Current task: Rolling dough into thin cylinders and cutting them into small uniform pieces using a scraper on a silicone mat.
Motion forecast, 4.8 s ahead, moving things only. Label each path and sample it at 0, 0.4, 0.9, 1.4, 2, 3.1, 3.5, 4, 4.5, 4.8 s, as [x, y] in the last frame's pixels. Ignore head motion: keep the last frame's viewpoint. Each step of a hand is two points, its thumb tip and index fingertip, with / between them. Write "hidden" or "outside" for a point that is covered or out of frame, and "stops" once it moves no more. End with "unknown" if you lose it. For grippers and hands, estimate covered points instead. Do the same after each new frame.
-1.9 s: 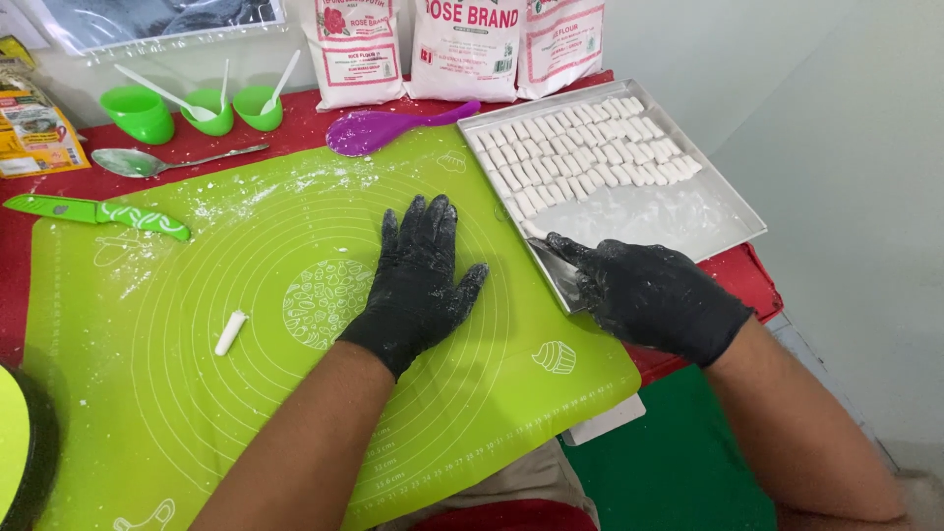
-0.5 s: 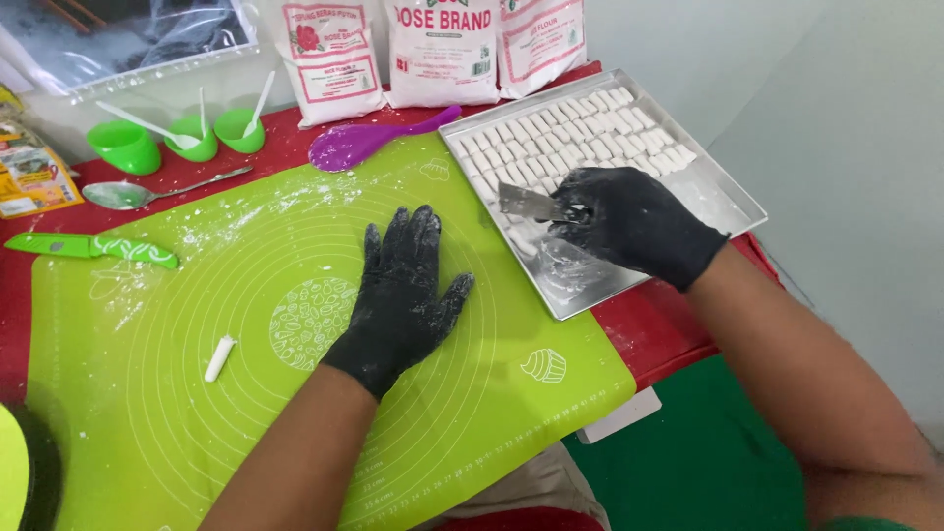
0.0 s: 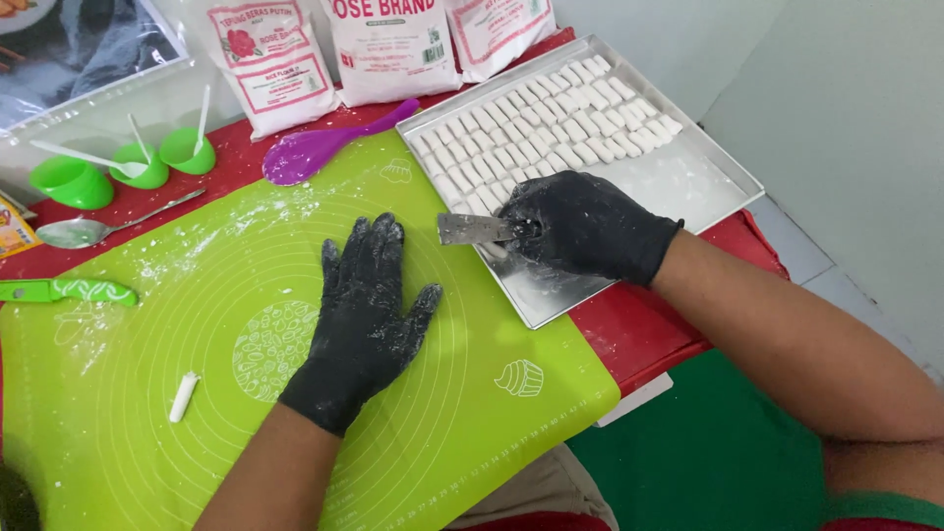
metal scraper: [478, 230] [476, 226] [472, 220] [473, 220] [480, 220] [228, 295] [216, 327] [209, 323] [213, 315] [204, 354]
left hand: [435, 291]/[401, 229] [435, 291]/[402, 229] [436, 291]/[403, 228] [436, 291]/[402, 228] [434, 291]/[400, 228] [203, 473]/[107, 448] [231, 469]/[115, 440] [240, 466]/[128, 435] [241, 466]/[126, 441] [240, 465]/[121, 441]
right hand: [504, 232]/[511, 236] [507, 233]/[513, 234] [505, 235]/[515, 236] [505, 231]/[514, 235] [511, 228]/[513, 228] [235, 284]/[211, 276] [220, 311]/[199, 305] [219, 307]/[187, 305] [220, 299]/[191, 294] [208, 341]/[192, 337]

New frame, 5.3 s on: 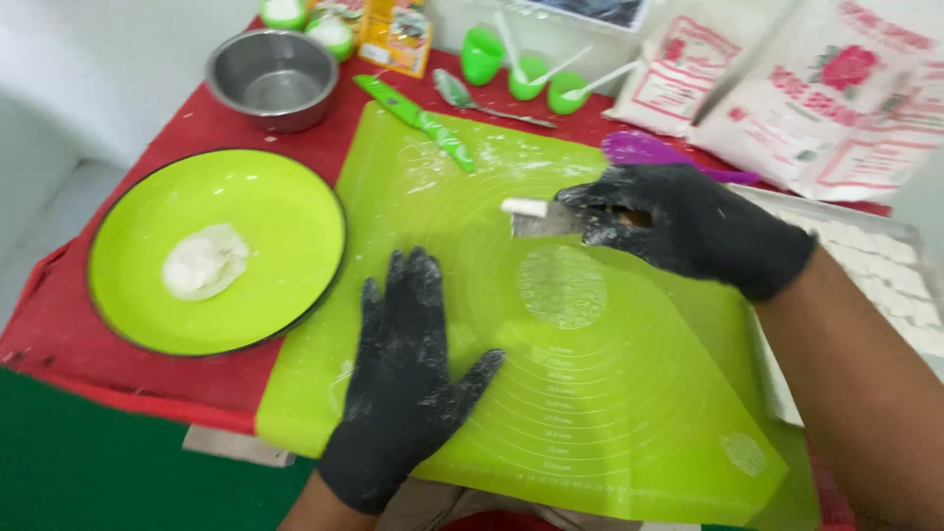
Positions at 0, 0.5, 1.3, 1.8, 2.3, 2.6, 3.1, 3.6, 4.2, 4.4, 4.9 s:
metal scraper: [552, 221] [804, 334] [788, 364] [776, 364] [779, 366] [776, 370] [790, 370] [793, 369] [783, 355] [800, 354] [814, 362]
small white dough cylinder: [524, 208] [816, 312] [809, 326] [798, 325] [800, 326] [796, 330] [804, 332] [800, 334] [778, 327] [789, 335] [789, 335]
left hand: [498, 353]/[430, 266] [462, 357]/[410, 276] [484, 354]/[441, 265] [484, 356]/[442, 266] [486, 355]/[443, 267] [484, 357]/[443, 268] [485, 355]/[445, 268] [487, 356]/[447, 268] stops
right hand: [595, 239]/[569, 198] [837, 391]/[813, 331] [822, 409]/[799, 339] [801, 422]/[794, 337] [796, 416]/[791, 343] [801, 423]/[787, 348] [831, 420]/[801, 352] [836, 439]/[807, 367] [843, 410]/[844, 422] [878, 427]/[850, 426] [868, 439]/[820, 355]

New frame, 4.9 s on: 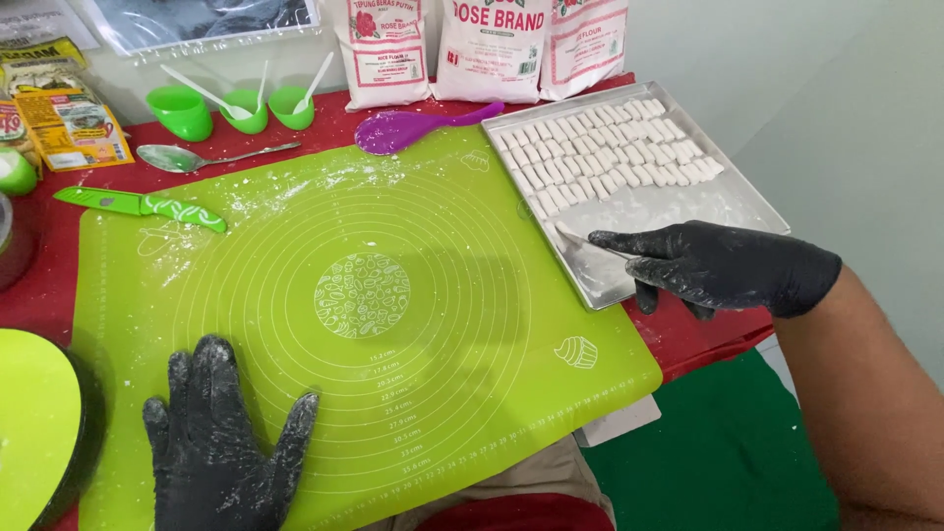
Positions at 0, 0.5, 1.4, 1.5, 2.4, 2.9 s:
metal scraper: [594, 246] [597, 200] [573, 216] [571, 215] [560, 212] [594, 191]
left hand: [310, 405]/[218, 351] [307, 406]/[228, 350] [306, 406]/[239, 349] stops
right hand: [655, 289]/[597, 238] [610, 249]/[600, 226] [586, 263]/[594, 228] [586, 258]/[595, 227] [575, 245]/[585, 224] [612, 237]/[618, 206]

